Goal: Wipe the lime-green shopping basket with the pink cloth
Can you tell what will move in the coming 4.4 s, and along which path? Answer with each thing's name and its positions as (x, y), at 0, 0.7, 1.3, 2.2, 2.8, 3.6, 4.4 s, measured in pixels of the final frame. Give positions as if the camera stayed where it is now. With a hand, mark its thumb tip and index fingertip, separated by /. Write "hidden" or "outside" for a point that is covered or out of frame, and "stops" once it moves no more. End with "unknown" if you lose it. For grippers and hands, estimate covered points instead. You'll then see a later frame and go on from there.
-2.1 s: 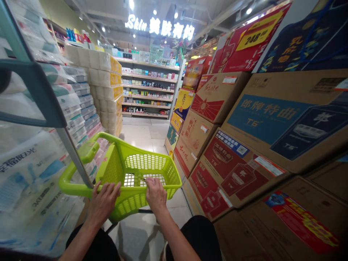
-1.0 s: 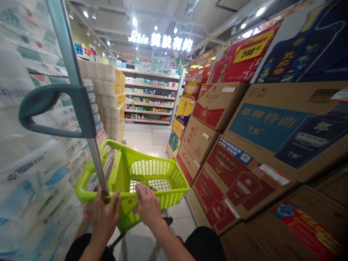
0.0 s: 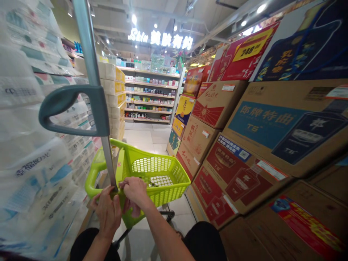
lime-green shopping basket cart: (146, 178) (146, 178) (146, 174) (145, 172) (145, 173) (145, 174) (148, 171)
pink cloth: (129, 202) (129, 184) (146, 187) (149, 185) (145, 182) (159, 193) (143, 177)
left hand: (115, 195)/(114, 186) (116, 191)/(118, 186) (122, 192)/(123, 189) (125, 184)/(126, 185) (124, 184)/(122, 188) (123, 186)/(122, 191) (125, 180)/(124, 184)
right hand: (126, 184)/(124, 187) (130, 185)/(124, 183) (146, 190)/(143, 180) (149, 180)/(144, 177) (144, 182)/(141, 183) (160, 182)/(155, 181) (138, 184)/(139, 178)

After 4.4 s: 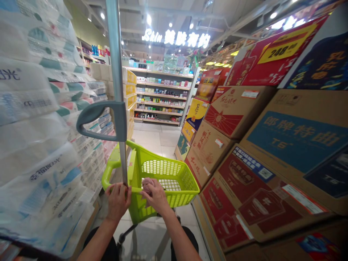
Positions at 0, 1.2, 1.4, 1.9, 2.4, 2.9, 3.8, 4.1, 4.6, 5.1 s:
lime-green shopping basket cart: (152, 181) (156, 178) (156, 179) (153, 177) (153, 178) (151, 178) (152, 177) (155, 179) (157, 179) (159, 178)
pink cloth: (147, 186) (164, 183) (144, 182) (162, 184) (150, 182) (170, 186) (191, 193) (176, 188) (172, 197) (157, 204)
left hand: (129, 189)/(127, 192) (131, 184)/(130, 187) (131, 183)/(130, 186) (130, 184)/(128, 186) (127, 182)/(126, 185) (122, 177)/(120, 180) (124, 178)/(121, 179) (132, 184)/(130, 184) (132, 185)/(128, 185) (139, 189)/(132, 195)
right hand: (141, 193)/(143, 187) (168, 193)/(161, 185) (147, 190)/(140, 182) (165, 192)/(159, 186) (152, 190)/(147, 182) (172, 191)/(167, 186) (190, 196)/(186, 190) (177, 196)/(173, 187) (164, 200)/(173, 191) (155, 205)/(156, 197)

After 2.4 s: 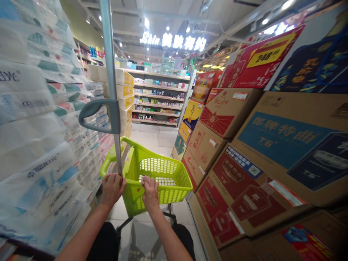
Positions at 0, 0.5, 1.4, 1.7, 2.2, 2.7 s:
pink cloth: (146, 181) (166, 185) (186, 191) (171, 187) (167, 195) (153, 202)
left hand: (123, 180)/(122, 183) (118, 175)/(116, 178) (120, 176)/(117, 177) (128, 182)/(125, 182) (127, 183)/(124, 182) (134, 187)/(128, 192)
right hand: (148, 187)/(143, 181) (167, 189)/(162, 185) (185, 194)/(181, 188) (172, 194)/(168, 185) (160, 198)/(168, 189) (151, 202)/(152, 195)

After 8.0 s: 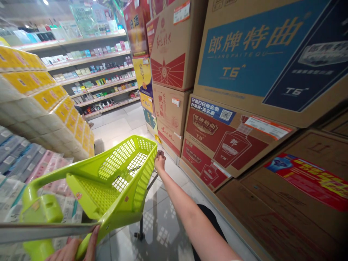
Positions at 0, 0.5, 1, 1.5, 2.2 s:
lime-green shopping basket cart: hidden (109, 189) (103, 197) (111, 198) (112, 199)
pink cloth: (148, 178) (147, 167) (129, 195) (128, 211) (132, 213)

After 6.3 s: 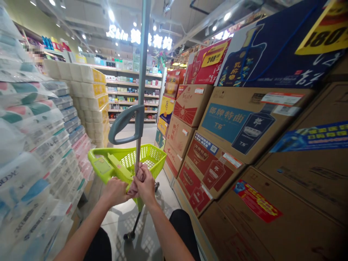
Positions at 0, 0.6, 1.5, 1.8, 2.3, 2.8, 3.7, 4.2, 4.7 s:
lime-green shopping basket cart: (132, 165) (131, 166) (131, 164) (132, 167) (133, 166) (135, 166) (139, 172) stops
pink cloth: (138, 180) (138, 173) (138, 166) (141, 154) hidden hidden (141, 216) (135, 250) outside
left hand: (136, 192)/(124, 192) (136, 189)/(124, 192) (136, 189)/(128, 190) (140, 189)/(128, 193) (138, 189)/(126, 193) (134, 193)/(129, 194) (135, 208)/(137, 200) (126, 221)/(126, 217) (119, 238)/(118, 233)
right hand: (136, 174)/(138, 166) (134, 167)/(137, 160) (134, 166)/(142, 155) (142, 145)/(140, 140) unknown

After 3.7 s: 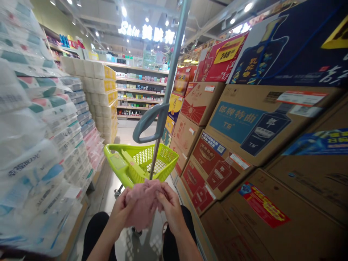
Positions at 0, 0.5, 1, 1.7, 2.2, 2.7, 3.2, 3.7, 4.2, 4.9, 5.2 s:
pink cloth: (143, 204) (136, 232) (142, 246) (135, 214) (137, 223) (136, 225) (171, 176) (159, 159) (157, 179) (170, 185) (168, 182)
left hand: (138, 196)/(140, 190) (129, 206)/(129, 203) (122, 220)/(122, 216) (143, 246)/(149, 227) (136, 223)/(133, 212) (134, 221)/(123, 204) (130, 185)/(128, 179) (140, 174)/(139, 181) (139, 174)/(139, 180) (149, 181)/(148, 176) (134, 171)/(131, 170)
right hand: (154, 191)/(150, 188) (160, 201)/(143, 207) (150, 207)/(150, 197) (145, 210)/(137, 213) (141, 216)/(136, 207) (130, 246)/(133, 210) (168, 178)/(177, 172) (152, 162)/(159, 159) (154, 185)/(153, 176) (170, 190)/(166, 181) (170, 190)/(163, 184)

